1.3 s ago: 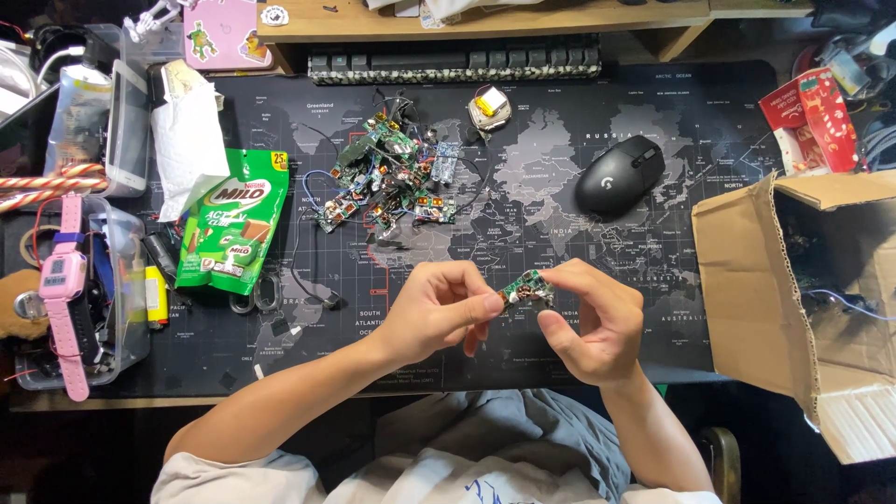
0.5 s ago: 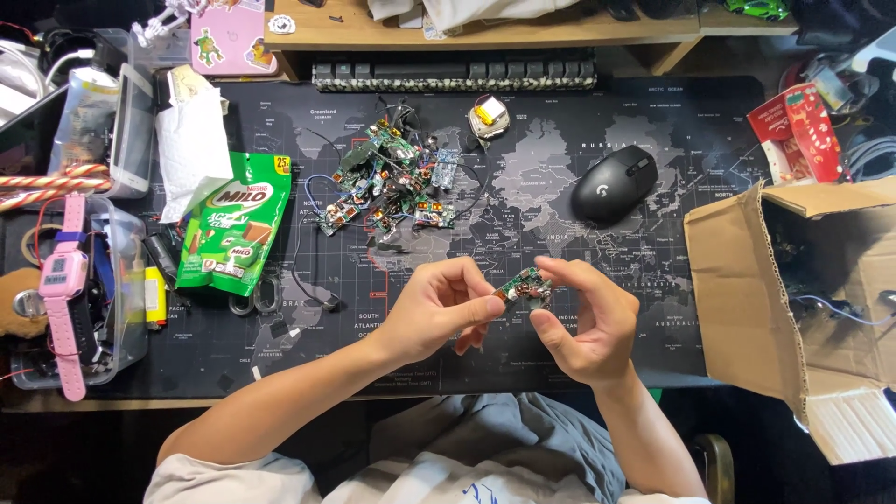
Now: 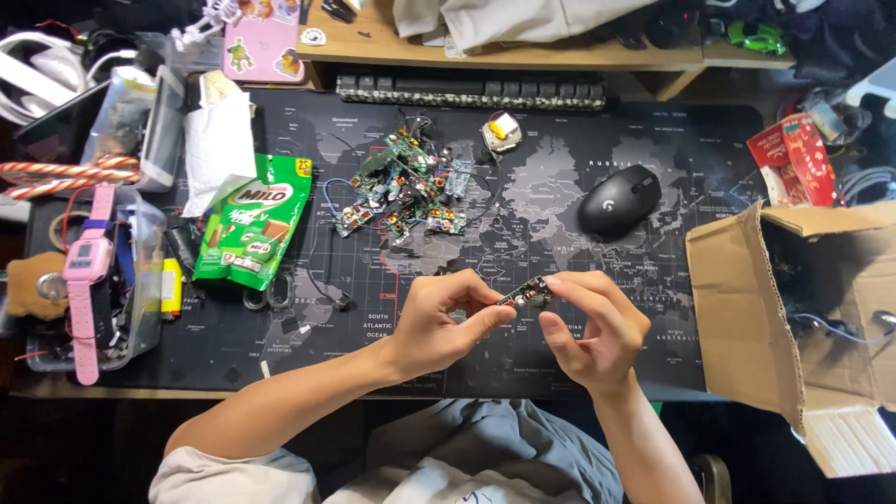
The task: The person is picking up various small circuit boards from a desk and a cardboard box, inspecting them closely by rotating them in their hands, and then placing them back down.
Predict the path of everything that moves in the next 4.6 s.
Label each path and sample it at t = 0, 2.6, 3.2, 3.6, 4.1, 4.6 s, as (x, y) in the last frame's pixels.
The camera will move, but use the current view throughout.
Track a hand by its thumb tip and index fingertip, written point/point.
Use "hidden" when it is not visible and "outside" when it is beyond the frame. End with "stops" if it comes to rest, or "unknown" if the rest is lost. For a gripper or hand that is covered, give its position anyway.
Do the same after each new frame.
small green circuit board with pale back: (526, 293) (408, 188) stops
green circuit board with USB ports and loose wires: hidden hidden outside (871, 317) (515, 276) (460, 262)
left hand: (509, 311)/(505, 304) (300, 141)/(299, 135) (346, 153)/(341, 133) (394, 187)/(397, 167) (489, 319)/(485, 255) (467, 289)/(442, 224)
right hand: (542, 309)/(549, 282) (802, 269)/(820, 284) outside (891, 315)/(891, 300) (528, 269)/(508, 253) (458, 261)/(441, 231)

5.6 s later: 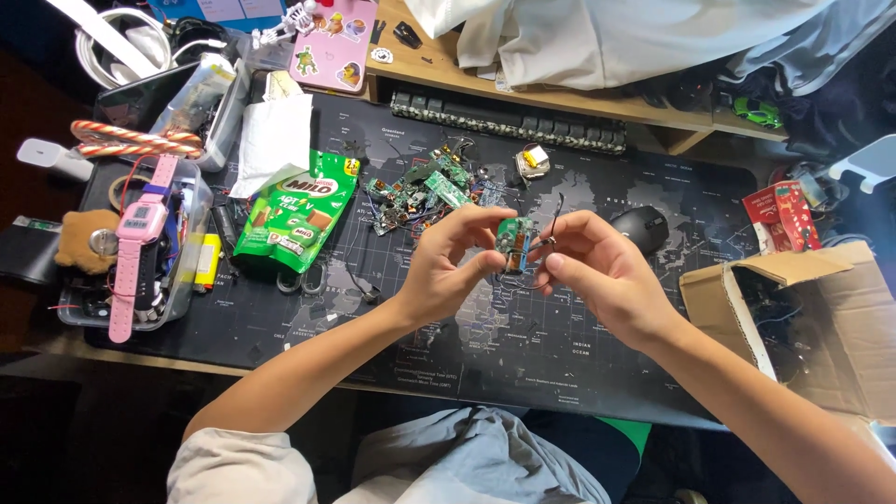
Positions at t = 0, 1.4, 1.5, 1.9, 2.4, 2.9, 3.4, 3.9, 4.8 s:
green circuit board with USB ports and loose wires: (515, 244) (523, 255) (524, 259) (529, 261) (529, 256) (533, 264) (521, 253) (532, 264) (392, 150)
left hand: (505, 258)/(511, 210) (516, 256)/(510, 233) (515, 255)/(512, 234) (523, 264)/(525, 236) (521, 261)/(521, 231) (525, 270)/(525, 240) (512, 255)/(509, 229) (518, 267)/(519, 238) (383, 149)/(380, 128)
right hand: (551, 259)/(540, 237) (563, 242)/(550, 241) (565, 242)/(551, 240) (563, 248)/(548, 254) (567, 255)/(548, 231) (575, 259)/(566, 209) (567, 253)/(546, 235) (559, 253)/(526, 229) (836, 312)/(817, 298)

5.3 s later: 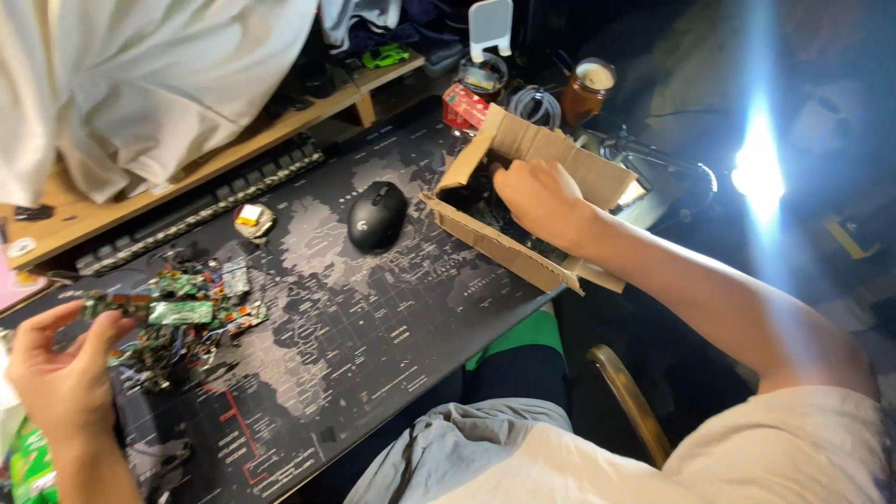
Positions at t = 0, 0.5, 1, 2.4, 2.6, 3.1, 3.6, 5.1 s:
green circuit board with USB ports and loose wires: (118, 304) (156, 302) (258, 317) (194, 304) (184, 302) (181, 311) stops
long green circuit board with two yellow USB ports: hidden hidden (507, 234) (278, 282) (275, 289) (258, 304) stops
left hand: (111, 312)/(80, 310) (147, 324)/(105, 319) (220, 349)/(193, 338) (166, 314)/(133, 290) (154, 308)/(122, 290) (259, 326)/(239, 306) (235, 329)/(234, 317) (244, 344)/(261, 345)
right hand: (528, 191)/(518, 195) (518, 184)/(512, 175) (520, 257)/(506, 221) (301, 277)/(296, 256) (299, 290)/(297, 266) (286, 316)/(283, 282) (285, 312)/(281, 281) (283, 321)/(283, 293)

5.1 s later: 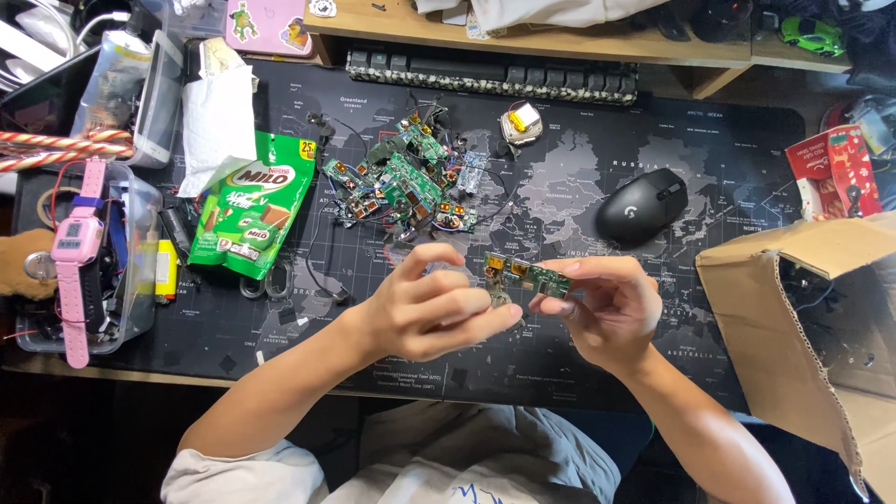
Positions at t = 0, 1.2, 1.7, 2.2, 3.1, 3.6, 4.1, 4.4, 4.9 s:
long green circuit board with two yellow USB ports: (528, 274) (532, 278) (531, 275) (532, 271) (496, 288) (356, 139) (348, 139) (343, 139) (335, 138)
circuit board with orange USB ports and wired attachments: hidden hidden hidden hidden hidden hidden (895, 333) outside outside
left hand: (498, 302)/(515, 317) (484, 312)/(493, 318) (480, 298)/(480, 285) (484, 295)/(480, 280) (488, 300)/(497, 291) (368, 162)/(372, 146) (388, 167)/(398, 149) (408, 186)/(417, 169) (490, 288)/(502, 280)
right hand: (543, 303)/(564, 276) (546, 305)/(578, 277) (547, 305)/(582, 280) (549, 302)/(586, 280) (549, 329)/(566, 323) outside outside outside outside

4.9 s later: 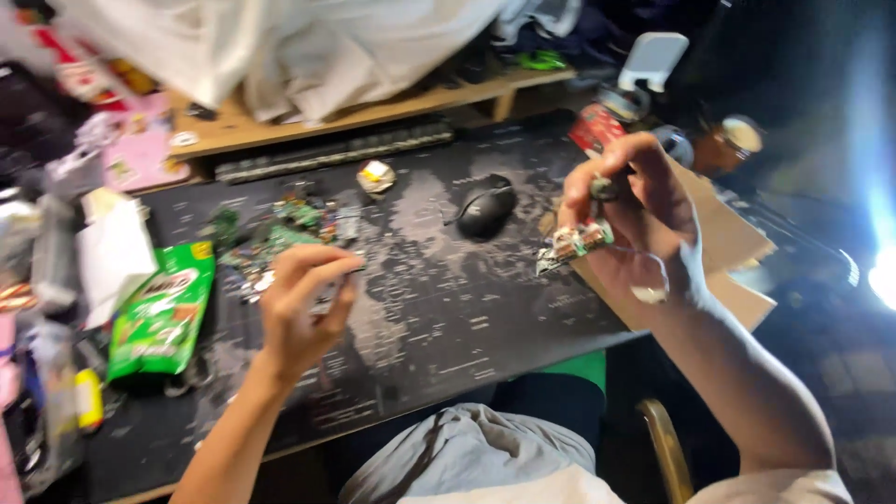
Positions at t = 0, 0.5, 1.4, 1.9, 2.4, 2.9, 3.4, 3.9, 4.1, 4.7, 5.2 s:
circuit board with orange USB ports and wired attachments: (577, 244) (445, 294) (391, 295) (390, 294) (399, 299) (325, 259) (249, 223) hidden hidden hidden hidden
green circuit board with copper USB ports and black wire: hidden hidden hidden hidden hidden hidden hidden hidden (664, 197) (502, 292) (399, 319)
left hand: (352, 275)/(358, 265) (370, 329)/(364, 294) (366, 315)/(352, 283) (368, 313)/(353, 282) (383, 322)/(366, 293) (323, 277)/(305, 247) (236, 224)/(237, 201) (220, 223)/(208, 201) (221, 224)/(198, 201) (342, 277)/(329, 237) (375, 325)/(364, 279)
right hand: (608, 197)/(610, 178) (467, 243)/(464, 232) (431, 258)/(434, 243) (440, 258)/(448, 236) (428, 266)/(430, 248) (579, 309)/(560, 277) (625, 217)/(637, 217) (637, 190)/(633, 200) (687, 170)/(685, 185) (532, 284)/(528, 287) (425, 282)/(421, 296)

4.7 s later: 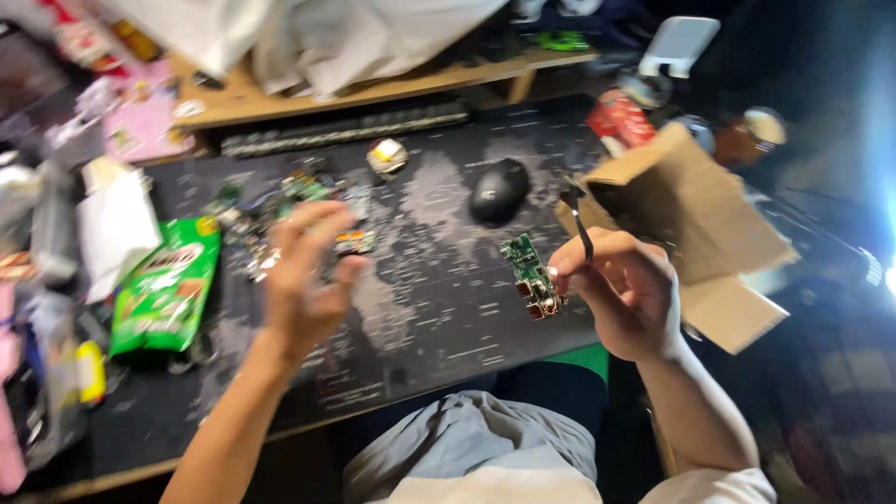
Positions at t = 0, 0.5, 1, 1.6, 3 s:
green circuit board with copper USB ports and black wire: (531, 276) (419, 300) (413, 299) (416, 294) (246, 189)
left hand: (362, 255)/(349, 213) (395, 306)/(386, 258) (392, 304)/(381, 274) (395, 297)/(386, 267) (248, 198)/(226, 175)
right hand: (563, 268)/(558, 271) (447, 263)/(442, 277) (430, 260)/(426, 272) (439, 262)/(435, 271) (445, 256)/(442, 249)

